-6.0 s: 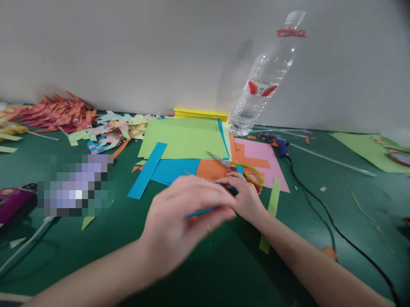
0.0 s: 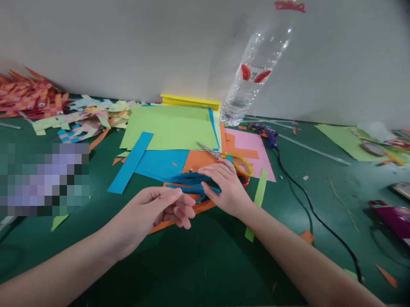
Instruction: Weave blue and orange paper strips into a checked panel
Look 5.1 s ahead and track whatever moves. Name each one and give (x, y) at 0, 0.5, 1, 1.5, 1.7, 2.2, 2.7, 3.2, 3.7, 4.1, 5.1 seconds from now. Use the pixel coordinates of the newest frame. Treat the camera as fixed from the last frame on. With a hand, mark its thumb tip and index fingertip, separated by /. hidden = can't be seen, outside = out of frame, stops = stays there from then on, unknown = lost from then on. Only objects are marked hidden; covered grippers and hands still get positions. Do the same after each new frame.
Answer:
folded blue paper strip: hidden hidden hidden (179, 179) (183, 179) (180, 171) (164, 153) (159, 147) (175, 183) (175, 184) (170, 185)
folded blue paper strip: (184, 206) (184, 206) (184, 206) (184, 206) (184, 206) (184, 206) (183, 206) (220, 144) (207, 157) (203, 167) (200, 171)
folded blue paper strip: (186, 188) (186, 188) (186, 188) (186, 188) (186, 188) (186, 188) (184, 190) (219, 142) (204, 162) (203, 163) (201, 164)
left hand: (183, 188)/(193, 207) (178, 190)/(171, 199) (163, 171)/(166, 185) (173, 182)/(172, 168) (178, 189)/(177, 180) (165, 172)/(165, 174) (149, 160)/(150, 159) (142, 156)/(144, 152) (162, 177)/(161, 179) (162, 177)/(168, 168) (162, 175)/(165, 175)
right hand: (204, 182)/(198, 175) (204, 182)/(197, 175) (206, 178)/(200, 174) (207, 177)/(200, 177) (205, 180)/(199, 180) (210, 175)/(204, 173) (198, 199)/(197, 195) (232, 156)/(233, 154) (219, 167)/(218, 167) (212, 173)/(209, 173) (210, 176)/(204, 173)

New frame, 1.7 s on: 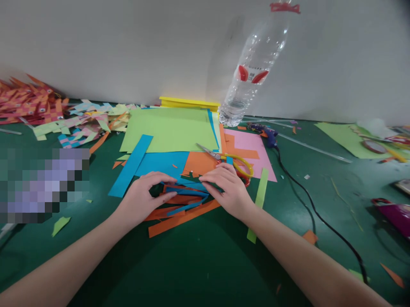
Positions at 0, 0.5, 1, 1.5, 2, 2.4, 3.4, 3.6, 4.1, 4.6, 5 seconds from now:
folded blue paper strip: (183, 182) (180, 173) (163, 155) (159, 150) (176, 185) (176, 186) (170, 187) (171, 188) (189, 186) (180, 181) (187, 195)
folded blue paper strip: (185, 207) (185, 207) (183, 208) (219, 145) (207, 159) (203, 168) (200, 173) (201, 173) (196, 184) (194, 201) (191, 198)
folded blue paper strip: (187, 191) (187, 191) (184, 192) (218, 143) (204, 164) (203, 165) stops
left hand: (178, 192)/(177, 183) (165, 175)/(165, 177) (148, 163)/(150, 162) (142, 159)/(144, 155) (162, 180)/(162, 181) (162, 179)/(168, 170) (162, 178)/(165, 177) (163, 178)/(166, 176) (179, 199)/(187, 196) (171, 189)/(178, 184) (179, 200)/(189, 195)
right hand: (205, 182)/(200, 182) (210, 176)/(204, 174) (199, 201)/(197, 196) (232, 157)/(233, 155) (219, 168)/(218, 169) (212, 175)/(209, 174) (210, 177)/(204, 174) (211, 177)/(205, 171) (203, 199)/(191, 199) (204, 192)/(198, 194) (199, 194)/(196, 198)

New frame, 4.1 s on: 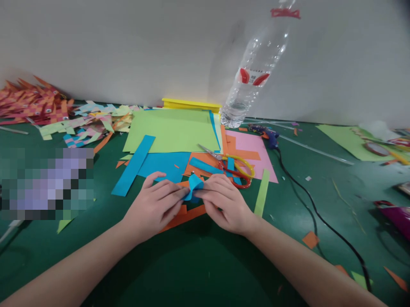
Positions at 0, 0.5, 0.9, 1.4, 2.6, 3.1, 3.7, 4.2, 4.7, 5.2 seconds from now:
folded blue paper strip: (191, 185) (182, 180) (189, 194) (185, 198) (178, 180) (170, 179) (173, 179) (183, 193) (182, 192) (181, 187)
folded blue paper strip: (198, 183) (196, 200) (193, 197) (192, 197) (198, 179) (212, 170) (206, 168) (195, 193) (188, 193) (188, 188)
left hand: (181, 199)/(189, 195) (173, 188)/(180, 183) (181, 199)/(191, 194) (187, 209)/(187, 197) (171, 183)/(172, 164) (170, 185)/(176, 172) (174, 188)/(174, 166) (181, 196)/(183, 197) (180, 195)/(180, 188) (175, 187)/(175, 188)
right hand: (204, 199)/(193, 199) (205, 191)/(200, 193) (201, 194)/(198, 197) (201, 194)/(199, 199) (211, 180)/(213, 169) (221, 168)/(224, 166) (214, 176)/(217, 170) (198, 198)/(196, 190) (199, 197)/(204, 196) (201, 190)/(200, 188)

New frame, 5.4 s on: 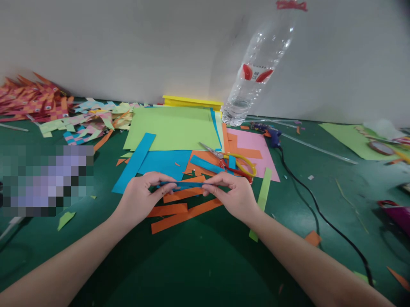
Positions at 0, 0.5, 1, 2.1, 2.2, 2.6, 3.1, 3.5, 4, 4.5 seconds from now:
folded blue paper strip: (184, 184) (186, 183) (181, 174) (174, 168) (174, 168) (164, 174) (180, 186) (184, 189) (182, 188) (187, 199)
folded orange paper strip: (190, 180) (190, 180) (190, 180) (207, 175) (209, 174) (250, 161) (247, 168) (226, 168) (232, 183) (227, 192)
left hand: (175, 183)/(176, 185) (175, 183)/(175, 185) (169, 176)/(169, 175) (159, 169)/(161, 168) (159, 170)/(161, 170) (157, 168)/(158, 170) (168, 181)/(170, 181) (170, 183)/(172, 184) (170, 184)/(172, 184) (174, 190)/(177, 190)
right hand: (204, 187)/(203, 188) (207, 184)/(203, 186) (210, 178)/(205, 175) (223, 165)/(220, 160) (223, 166)/(220, 161) (238, 156)/(242, 150) (233, 160)/(237, 155) (224, 165)/(227, 160) (221, 169)/(222, 164) (221, 173)/(219, 167)

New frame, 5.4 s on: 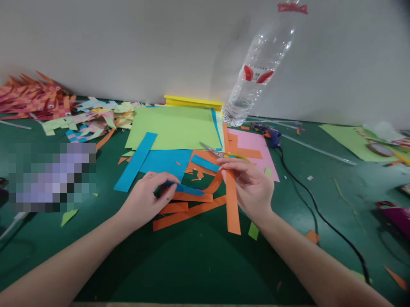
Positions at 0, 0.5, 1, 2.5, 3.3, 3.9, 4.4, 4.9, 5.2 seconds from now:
folded blue paper strip: (185, 189) (191, 200) (184, 191) (184, 189) (185, 178) (178, 220) (172, 222) (174, 219) (174, 229)
folded orange paper strip: (231, 197) (225, 201) (195, 216) (220, 225) (214, 185) (196, 202) (210, 220) (209, 213) (209, 220)
left hand: (175, 186)/(177, 186) (176, 191)/(181, 191) (175, 185)/(178, 185) (176, 187)/(180, 186) (173, 182)/(173, 182) (184, 202)/(190, 187) (186, 206)/(188, 203) (187, 204)/(180, 209) (188, 211)/(192, 198)
right hand: (224, 174)/(224, 168) (224, 175)/(219, 170) (215, 189)/(198, 187) (218, 189)/(198, 185) (208, 180)/(207, 187) (196, 203)/(198, 210) (195, 214)/(199, 217) (197, 205)/(192, 205) (195, 212)/(189, 213)

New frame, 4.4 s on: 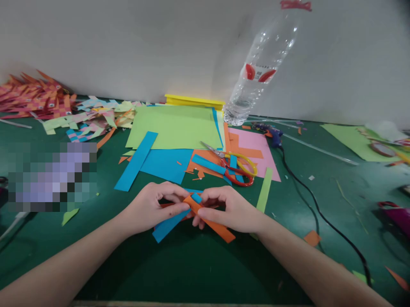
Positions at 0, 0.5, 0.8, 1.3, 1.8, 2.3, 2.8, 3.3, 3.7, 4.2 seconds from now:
folded blue paper strip: (173, 222) (175, 219) (175, 229) (177, 237) (178, 241) (178, 242) (178, 248) (177, 246) (174, 246) (173, 246)
folded orange paper strip: (211, 220) (210, 213) (210, 220) (206, 219) (207, 221) (211, 224) (209, 225) (211, 226) (212, 227) (214, 229)
left hand: (187, 206)/(190, 202) (188, 204)/(182, 209) (189, 211)/(193, 198) (188, 215)/(193, 209) (190, 215)/(191, 211) (191, 217)/(195, 207) (193, 220)/(196, 210) (190, 223)/(192, 216) (191, 220)/(191, 213) (191, 219)/(192, 209)
right hand: (196, 213)/(200, 217) (198, 205)/(193, 205) (196, 212)/(190, 212) (194, 216)/(195, 221) (195, 216)/(189, 220) (195, 220)/(192, 220) (194, 223)/(191, 222) (194, 222)/(195, 225) stops

